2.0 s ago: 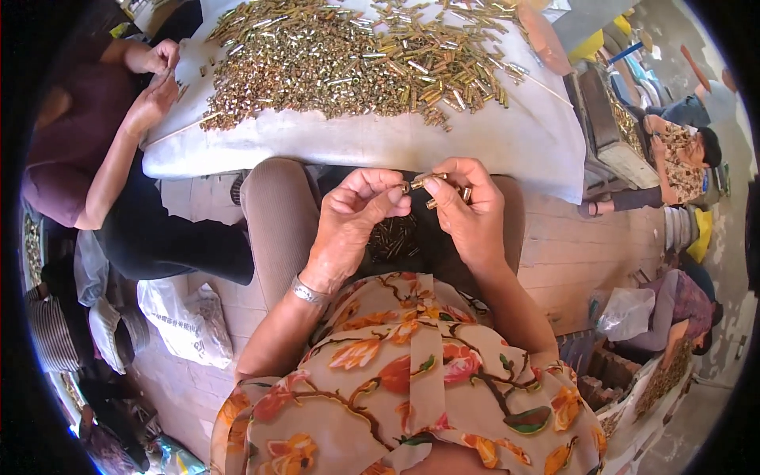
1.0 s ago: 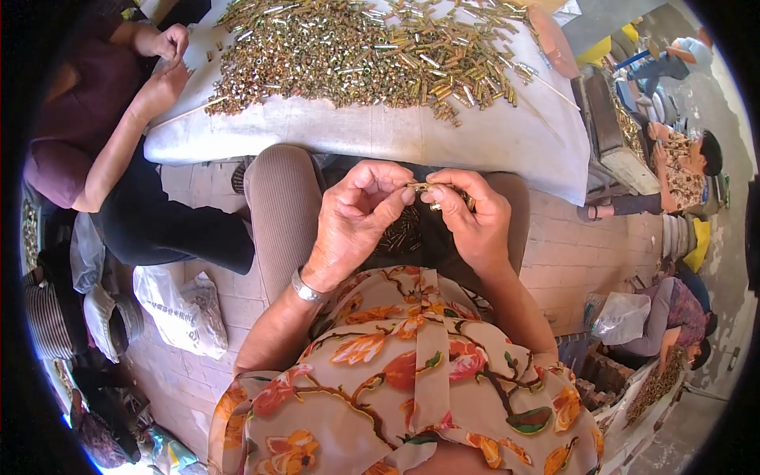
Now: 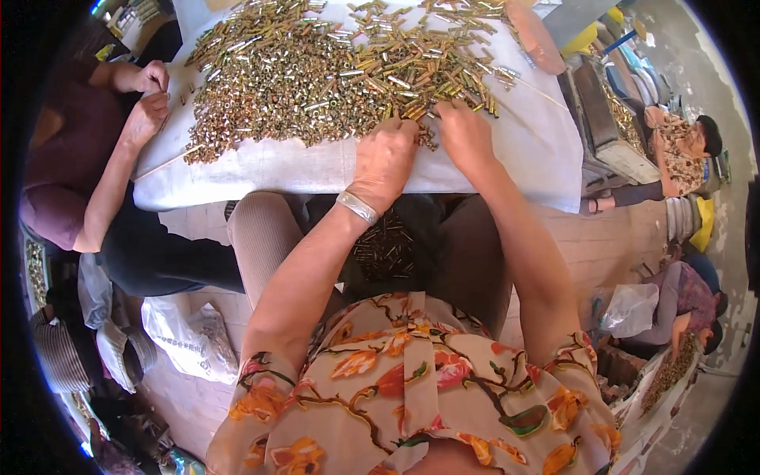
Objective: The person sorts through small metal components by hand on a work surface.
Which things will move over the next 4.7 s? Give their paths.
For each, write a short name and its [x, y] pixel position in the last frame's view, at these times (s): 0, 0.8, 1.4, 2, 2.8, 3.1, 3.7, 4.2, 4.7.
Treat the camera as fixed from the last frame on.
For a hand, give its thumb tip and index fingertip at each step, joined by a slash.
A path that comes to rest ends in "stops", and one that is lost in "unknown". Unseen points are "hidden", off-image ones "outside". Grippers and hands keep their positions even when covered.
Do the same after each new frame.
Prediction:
brass metal sleeve: hidden [418, 203] [403, 220] [400, 249] hidden hidden hidden hidden hidden
brass metal sleeve: hidden hidden hidden hidden hidden [441, 128] [417, 197] [402, 217] [404, 230]
left hand: [413, 145]/[409, 137] [382, 210]/[393, 202] [380, 226]/[389, 214] [388, 253]/[392, 244] [396, 137]/[394, 131] [400, 137]/[397, 131] [390, 206]/[397, 195] [378, 226]/[380, 209] [381, 235]/[381, 213]
right hand: [445, 118]/[441, 112] [431, 205]/[429, 191] [419, 227]/[418, 212] [417, 242]/[403, 238] [441, 121]/[440, 114] [444, 133]/[442, 125] [430, 200]/[431, 183] [419, 223]/[420, 209] [425, 226]/[421, 212]

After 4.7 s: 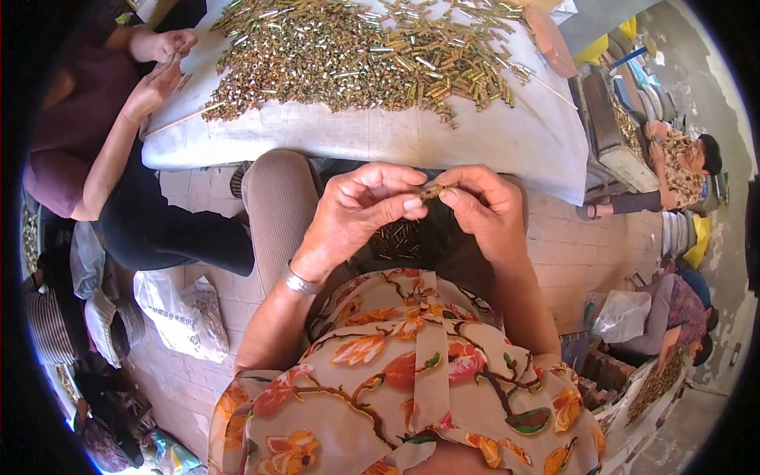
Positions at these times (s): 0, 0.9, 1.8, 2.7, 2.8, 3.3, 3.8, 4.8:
brass metal sleeve: hidden [494, 107] [438, 163] [423, 181] [427, 187] [423, 211] [428, 191] hidden
left hand: [409, 196]/[410, 174] [449, 127]/[441, 113] [401, 160]/[408, 151] [408, 188]/[406, 169] [408, 192]/[412, 176] [409, 211]/[414, 204] [408, 195]/[417, 184] [424, 112]/[423, 103]
right hand: [451, 191]/[449, 177] [490, 106]/[489, 115] [446, 169]/[436, 161] [442, 189]/[437, 174] [447, 189]/[438, 175] [442, 202]/[426, 204] [446, 187]/[434, 183] [462, 109]/[460, 105]

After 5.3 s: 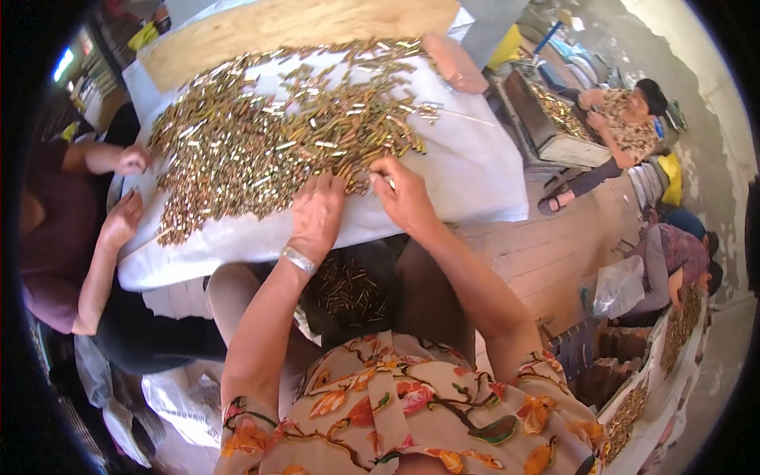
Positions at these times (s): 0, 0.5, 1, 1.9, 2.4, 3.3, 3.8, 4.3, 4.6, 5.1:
brass metal sleeve: [388, 180] [380, 211] [366, 254] [360, 279] hidden hidden hidden hidden hidden hidden
brass metal sleeve: hidden hidden hidden hidden hidden hidden [377, 189] [352, 253] [346, 258] [348, 294]
left hand: [332, 193]/[336, 190] [332, 196]/[332, 186] [336, 260]/[341, 246] [343, 280]/[341, 269] [346, 256]/[350, 246] [326, 213]/[325, 201] [325, 249]/[326, 236] [332, 270]/[324, 251] [334, 272]/[326, 253] [339, 302]/[339, 278]
right hand: [372, 176]/[374, 168] [389, 217]/[379, 212] [378, 261]/[373, 250] [378, 275]/[369, 266] [384, 238]/[376, 264] [389, 167]/[385, 162] [381, 199]/[377, 182] [359, 256]/[361, 242] [358, 258]/[360, 246] [358, 285]/[348, 287]

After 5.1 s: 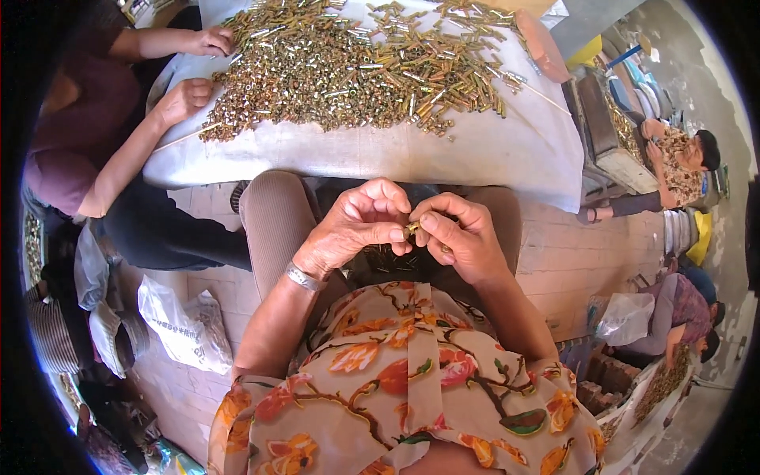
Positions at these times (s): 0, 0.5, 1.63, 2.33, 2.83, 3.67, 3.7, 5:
brass metal sleeve: [413, 227] [414, 203] hidden hidden hidden hidden hidden hidden
brass metal sleeve: hidden hidden hidden [457, 143] [433, 171] [420, 187] [420, 187] hidden
left hand: [403, 233]/[407, 208] [377, 177]/[383, 176] [393, 128]/[398, 121] [385, 143]/[394, 131] [408, 180]/[411, 166] [401, 198]/[394, 175] [402, 198]/[394, 175] [402, 126]/[403, 121]
right hand: [428, 219]/[414, 219] [432, 193]/[418, 197] [504, 117]/[497, 112] [459, 144]/[460, 135] [440, 175]/[439, 162] [435, 193]/[434, 180] [435, 194]/[435, 180] [448, 116]/[443, 109]

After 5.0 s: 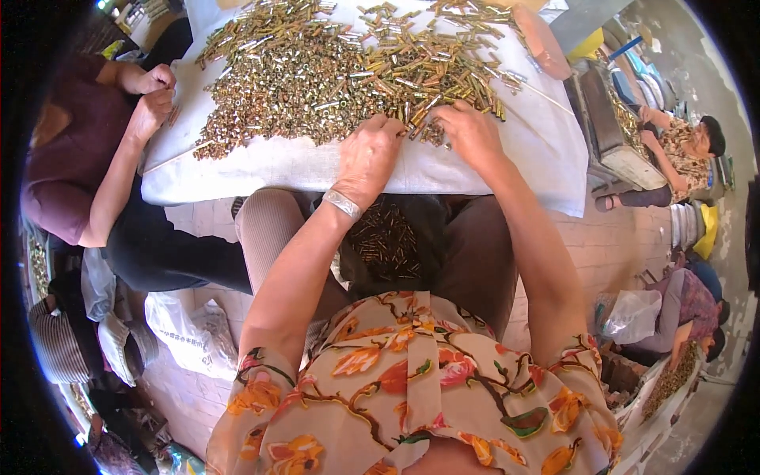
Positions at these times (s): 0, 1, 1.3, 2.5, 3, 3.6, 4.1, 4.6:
brass metal sleeve: hidden [415, 194] [406, 206] [398, 243] [393, 234] [436, 209] hidden hidden
left hand: [396, 136]/[396, 131] [392, 198]/[395, 184] [388, 213]/[385, 195] [376, 242]/[386, 236] [372, 232]/[385, 223] [390, 200]/[398, 195] [389, 135]/[390, 129] [391, 160]/[392, 151]
right hand: [444, 122]/[439, 115] [430, 202]/[424, 186] [424, 213]/[417, 196] [418, 235]/[402, 235] [414, 227]/[396, 231] [441, 183]/[418, 190] [425, 140]/[423, 136] [429, 154]/[421, 149]

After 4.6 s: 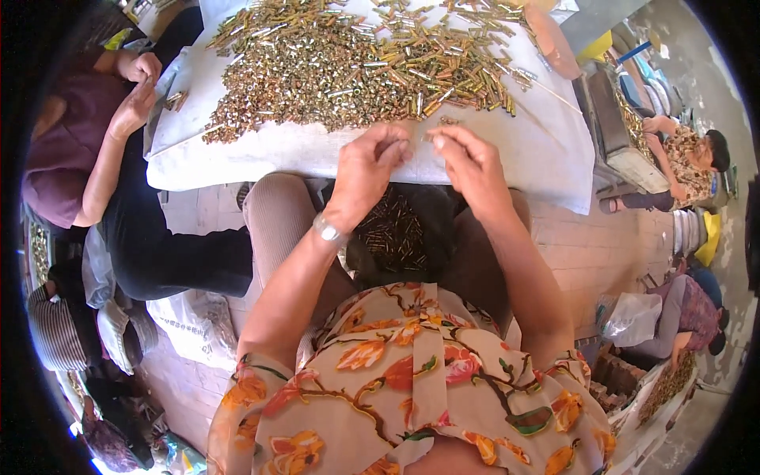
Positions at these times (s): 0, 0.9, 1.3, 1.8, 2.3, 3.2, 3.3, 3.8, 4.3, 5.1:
brass metal sleeve: [432, 138] [400, 197] [400, 200] [412, 255] [401, 212] [391, 204] [391, 204] [396, 200] [396, 197] hidden
left hand: [404, 149]/[405, 140] [386, 206]/[379, 184] [388, 208]/[382, 187] [394, 263]/[399, 253] [384, 209]/[388, 207] [371, 201]/[386, 195] [371, 200]/[385, 194] [386, 199]/[390, 195] [382, 193]/[392, 193] [379, 157]/[381, 137]
right hand: [442, 143]/[435, 138] [419, 203]/[415, 189] [421, 205]/[415, 192] [421, 252]/[408, 253] [418, 210]/[404, 205] [410, 200]/[395, 207] [411, 200]/[396, 206] [407, 203]/[400, 197] [411, 194]/[402, 197] [404, 147]/[409, 148]

